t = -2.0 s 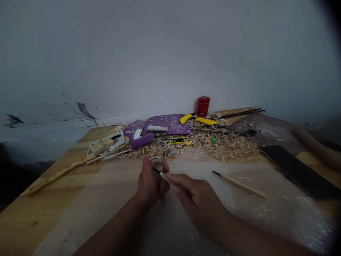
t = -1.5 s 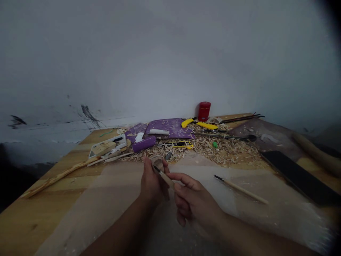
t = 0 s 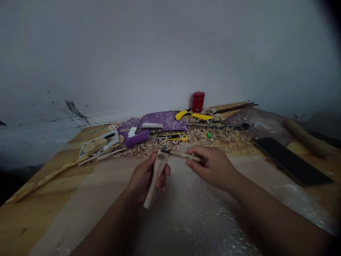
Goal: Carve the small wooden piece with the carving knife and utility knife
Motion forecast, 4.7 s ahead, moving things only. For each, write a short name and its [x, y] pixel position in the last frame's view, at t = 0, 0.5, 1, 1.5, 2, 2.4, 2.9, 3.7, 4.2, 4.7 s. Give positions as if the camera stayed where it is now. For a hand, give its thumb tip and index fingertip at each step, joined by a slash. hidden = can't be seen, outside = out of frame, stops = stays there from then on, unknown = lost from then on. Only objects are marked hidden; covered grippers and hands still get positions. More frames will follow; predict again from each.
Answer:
small wooden spoon: [157, 173] [160, 164] [148, 152] [147, 151] [149, 150] [155, 152] [146, 153] [152, 153] [150, 152] [144, 154]
wooden-handled carving knife: [182, 155] [184, 153] [184, 149] [171, 173] [170, 175] [168, 179] [170, 177] [170, 179] [167, 178] [168, 176]
left hand: [157, 155]/[164, 156] [159, 157]/[165, 156] [152, 154]/[161, 154] [146, 154]/[154, 160] [148, 154]/[156, 162] [153, 156]/[158, 168] [144, 154]/[154, 163] [150, 159]/[158, 167] [148, 154]/[156, 163] [141, 154]/[153, 164]
right hand: [188, 164]/[184, 160] [178, 157]/[180, 158] [183, 155]/[180, 153] [181, 178]/[170, 171] [181, 182]/[169, 173] [179, 187]/[168, 179] [180, 181]/[169, 177] [180, 180]/[170, 178] [178, 186]/[168, 178] [178, 181]/[169, 174]

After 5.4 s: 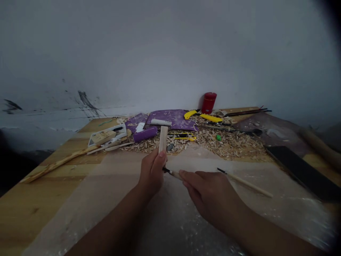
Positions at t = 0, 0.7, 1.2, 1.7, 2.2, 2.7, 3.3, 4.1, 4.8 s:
small wooden spoon: [163, 146] [159, 146] [159, 150] [163, 152] [154, 150] [170, 158] [155, 148] [165, 155] [154, 151]
wooden-handled carving knife: [178, 176] [175, 175] [177, 175] [177, 178] [177, 174] [179, 182] [170, 179] [178, 179] [171, 179]
left hand: [163, 152]/[167, 163] [156, 149]/[165, 160] [156, 150]/[166, 160] [159, 151]/[168, 163] [151, 146]/[161, 157] [165, 155]/[172, 173] [153, 149]/[165, 159] [162, 153]/[171, 169] [149, 151]/[163, 158]
right hand: [188, 185]/[180, 177] [185, 183]/[175, 173] [188, 182]/[177, 175] [186, 185]/[179, 181] [186, 180]/[178, 175] [188, 187]/[178, 187] [181, 190]/[171, 182] [188, 184]/[178, 183] [180, 187]/[170, 181]

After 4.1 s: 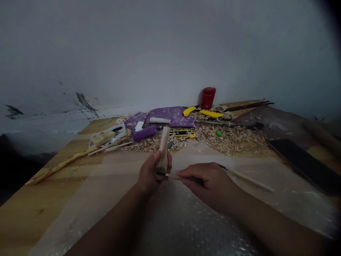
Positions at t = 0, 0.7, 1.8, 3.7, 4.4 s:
small wooden spoon: [163, 153] [152, 150] [157, 149] [152, 149] [158, 151]
wooden-handled carving knife: [176, 177] [169, 177] [175, 176] [170, 173] [176, 176]
left hand: [159, 151]/[169, 167] [146, 150]/[161, 157] [153, 149]/[166, 159] [150, 148]/[160, 157] [156, 151]/[166, 163]
right hand: [186, 181]/[176, 180] [178, 185]/[168, 179] [184, 184]/[175, 181] [181, 184]/[172, 173] [188, 185]/[178, 180]

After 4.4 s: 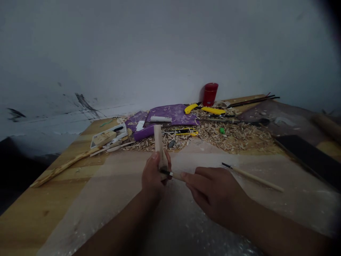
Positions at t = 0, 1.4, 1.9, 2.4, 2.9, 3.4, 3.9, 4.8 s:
small wooden spoon: [160, 151] [161, 149] [164, 152] [171, 157] [173, 163] [171, 156] [174, 163] [172, 158]
left hand: [158, 151]/[168, 164] [157, 148]/[167, 156] [162, 147]/[169, 161] [171, 152]/[173, 168] [173, 155]/[174, 171] [170, 152]/[175, 169] [175, 158]/[176, 173] [171, 153]/[173, 170]
right hand: [192, 186]/[182, 181] [193, 183]/[183, 179] [188, 179]/[181, 174] [189, 179]/[187, 181] [192, 177]/[188, 181] [189, 180]/[188, 181] [193, 180]/[187, 184] [190, 181]/[183, 179]

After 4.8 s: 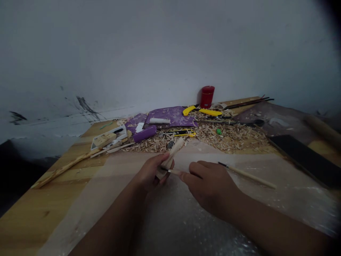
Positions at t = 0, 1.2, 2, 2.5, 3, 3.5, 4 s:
small wooden spoon: [169, 157] [162, 152] [150, 153] [159, 154] [154, 152] [149, 152] [164, 155]
wooden-handled carving knife: [178, 173] [179, 172] [170, 180] [178, 177] [174, 179] [170, 177] [180, 178]
left hand: [169, 152]/[170, 169] [160, 149]/[168, 165] [146, 153]/[160, 160] [155, 152]/[168, 166] [148, 155]/[164, 162] [145, 152]/[161, 160] [160, 155]/[171, 170]
right hand: [187, 178]/[180, 177] [188, 176]/[179, 174] [182, 191]/[169, 177] [188, 183]/[174, 178] [185, 186]/[172, 179] [181, 188]/[169, 177] [190, 181]/[179, 180]

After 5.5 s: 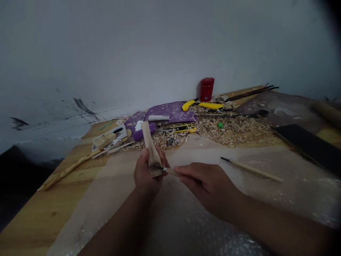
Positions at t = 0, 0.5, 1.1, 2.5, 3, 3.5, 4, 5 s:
small wooden spoon: [152, 150] [161, 151] [163, 152] [150, 148] [158, 151] [166, 153] [160, 149] [150, 149]
wooden-handled carving knife: [174, 172] [178, 176] [178, 177] [170, 175] [177, 176] [179, 177] [176, 176] [174, 172]
left hand: [147, 146]/[161, 159] [157, 152]/[169, 166] [159, 153]/[170, 167] [147, 148]/[160, 159] [154, 149]/[166, 165] [163, 153]/[173, 168] [157, 148]/[168, 161] [146, 146]/[160, 157]
right hand: [183, 178]/[173, 174] [190, 182]/[178, 177] [190, 183]/[181, 182] [181, 184]/[171, 175] [188, 180]/[178, 178] [190, 182]/[182, 181] [188, 182]/[179, 180] [183, 179]/[173, 174]

